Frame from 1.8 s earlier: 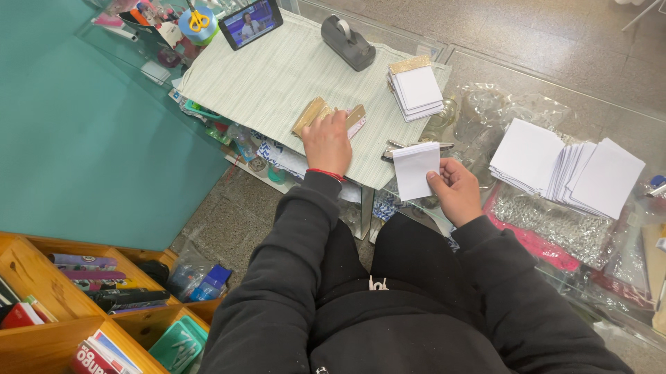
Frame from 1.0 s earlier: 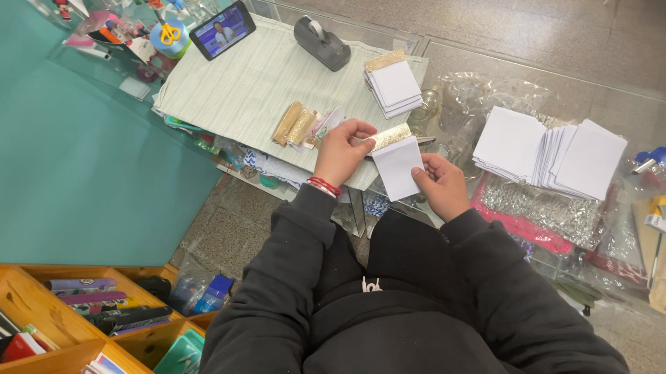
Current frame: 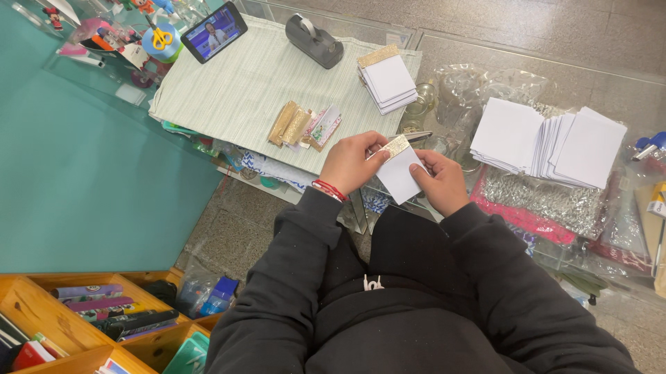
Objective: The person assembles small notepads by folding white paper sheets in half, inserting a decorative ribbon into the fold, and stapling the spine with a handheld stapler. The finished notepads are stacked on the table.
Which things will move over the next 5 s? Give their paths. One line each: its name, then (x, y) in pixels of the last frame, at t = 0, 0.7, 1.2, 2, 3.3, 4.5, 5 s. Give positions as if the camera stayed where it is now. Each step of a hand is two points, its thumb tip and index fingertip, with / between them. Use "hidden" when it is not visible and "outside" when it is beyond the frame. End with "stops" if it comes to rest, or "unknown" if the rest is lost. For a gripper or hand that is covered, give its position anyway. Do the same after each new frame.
small stack of white paper sheets: (401, 173) (404, 180) (414, 148) (427, 145) (349, 106) (347, 110) (349, 112)
gold glitter strip: (391, 149) (394, 151) (385, 154) (396, 158) (372, 125) stops
metal plier stapler: (414, 138) (414, 138) (414, 138) (414, 138) (379, 153) stops
left hand: (384, 155)/(386, 146) (397, 157)/(384, 167) (387, 144)/(394, 145) (402, 154)/(398, 151) (364, 132)/(360, 128) (363, 136)/(362, 132) (363, 138)/(361, 135)
right hand: (412, 165)/(407, 153) (408, 169)/(404, 158) (408, 173)/(411, 171) (408, 172)/(414, 180) (385, 165)/(397, 132) (382, 165)/(393, 144) (385, 164)/(398, 151)

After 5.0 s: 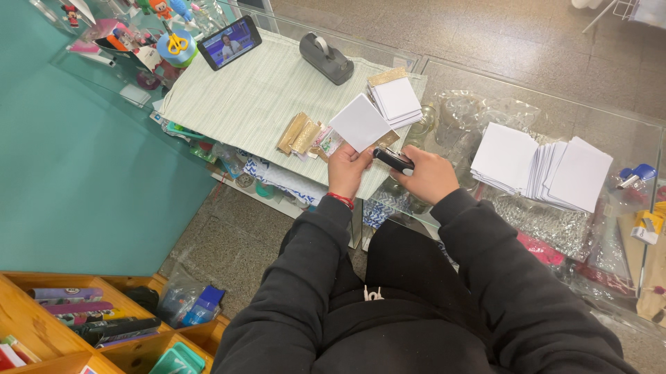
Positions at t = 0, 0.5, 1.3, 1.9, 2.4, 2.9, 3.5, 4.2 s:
small stack of white paper sheets: (360, 124) (359, 125) (360, 120) (354, 117) (395, 135) (386, 142) (393, 123) (390, 93)
gold glitter strip: (385, 140) (385, 140) (385, 137) (373, 138) (364, 148) (360, 154) (383, 101) (384, 74)
left hand: (372, 150)/(370, 147) (372, 151)/(370, 149) (373, 149)/(372, 148) (369, 143)/(364, 138) (374, 149)/(368, 146) (360, 145)/(362, 149) (354, 143)/(354, 132) (365, 150)/(370, 144)
right hand: (392, 175)/(405, 164) (388, 171)/(410, 169) (390, 169)/(409, 168) (387, 185)/(405, 158) (388, 159)/(413, 136) (399, 143)/(405, 129) (410, 118)/(411, 108) (400, 97)/(400, 89)

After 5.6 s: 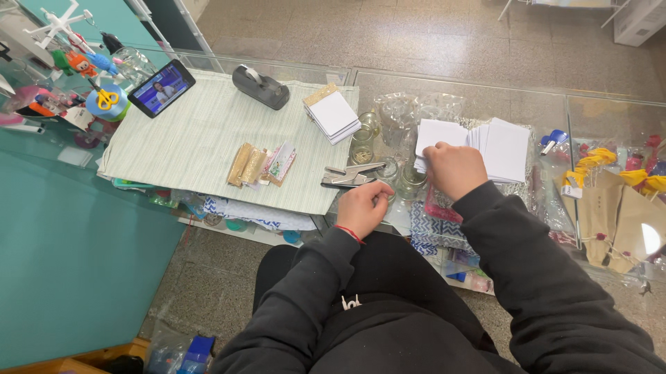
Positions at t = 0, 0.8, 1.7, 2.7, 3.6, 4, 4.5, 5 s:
small stack of white paper sheets: (439, 139) (388, 161) (393, 174) (392, 175) stops
left hand: (384, 197)/(390, 196) (379, 162)/(386, 164) (389, 186)/(387, 172) (387, 181)/(383, 174) (382, 180)/(378, 171) stops
right hand: (434, 171)/(431, 160) (393, 190)/(384, 182) (404, 185)/(404, 156) (404, 183)/(400, 160) (400, 182)/(402, 183) (399, 181)/(401, 182) (423, 167)/(420, 152) (433, 169)/(429, 157)

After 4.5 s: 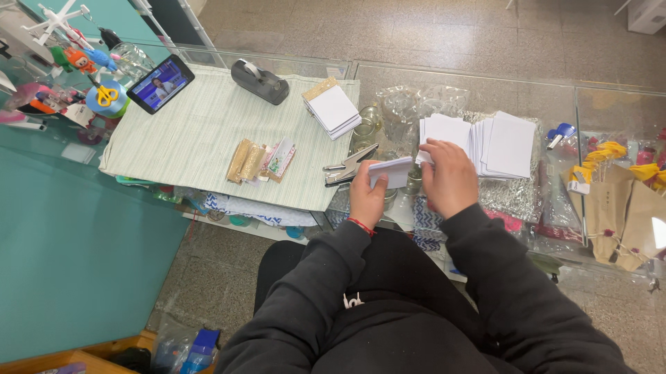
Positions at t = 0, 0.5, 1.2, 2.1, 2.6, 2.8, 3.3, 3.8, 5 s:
left hand: (384, 177)/(383, 167) (383, 177)/(380, 166) (385, 178)/(378, 167) (384, 179)/(377, 165) (385, 176)/(378, 162) (385, 176)/(377, 161) (375, 165)/(374, 153) (377, 169)/(372, 153) (378, 163)/(375, 165)
right hand: (425, 164)/(421, 149) (436, 166)/(431, 153) (437, 161)/(429, 155) (435, 165)/(429, 153) (437, 165)/(425, 147) (440, 162)/(427, 150) (394, 194)/(382, 180) (410, 186)/(425, 149) (392, 181)/(391, 172)

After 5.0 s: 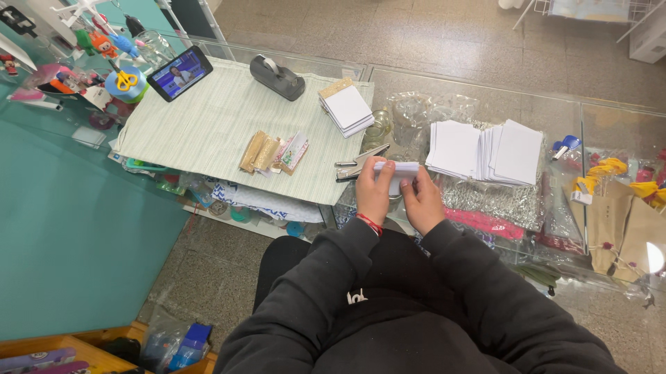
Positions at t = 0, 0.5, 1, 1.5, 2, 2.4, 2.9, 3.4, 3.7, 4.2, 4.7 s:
small stack of white paper sheets: (398, 171) (398, 171) (392, 171) (388, 173) (388, 173) (388, 173) (362, 174) (362, 181) (363, 184) (366, 186) (368, 186)
white floral paper strip: hidden hidden hidden hidden hidden (295, 150) (293, 144) (341, 147) (356, 158) (360, 162) (361, 162)
left hand: (393, 162)/(389, 164) (389, 161)/(390, 167) (396, 180)/(384, 166) (378, 180)/(376, 164) (376, 182)/(375, 169) (338, 161)/(343, 148) (283, 153)/(283, 139) (333, 156)/(334, 145) (345, 161)/(349, 153) (352, 168)/(352, 159) (359, 168)/(359, 159)
right hand: (404, 182)/(404, 173) (397, 182)/(402, 166) (396, 181)/(398, 170) (394, 181)/(397, 173) (394, 180)/(396, 173) (398, 180)/(398, 167) (372, 179)/(368, 164) (374, 184)/(369, 165) stops

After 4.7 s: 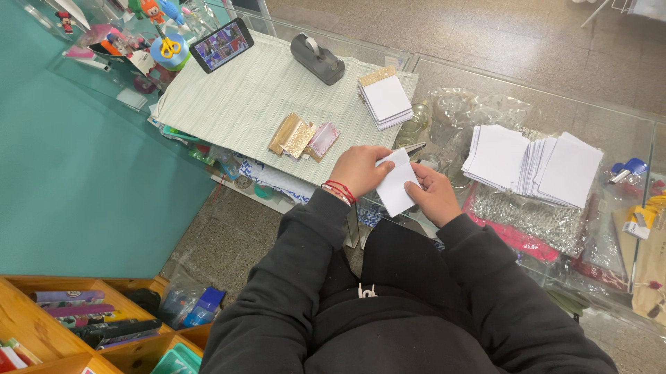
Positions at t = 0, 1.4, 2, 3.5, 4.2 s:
metal plier stapler: (414, 149) hidden hidden (387, 164) (396, 160)
small stack of white paper sheets: (398, 184) (410, 149) (432, 149) (367, 119) (368, 124)
white floral paper strip: (394, 158) (381, 151) (403, 163) (383, 142) (389, 145)
left hand: (391, 164)/(392, 154) (385, 142)/(385, 143) (404, 158)/(403, 154) (373, 145)/(370, 141) (377, 146)/(374, 145)
right hand: (406, 186)/(404, 163) (405, 184)/(407, 171) (413, 174)/(412, 175) (382, 180)/(403, 149) (388, 171)/(406, 157)

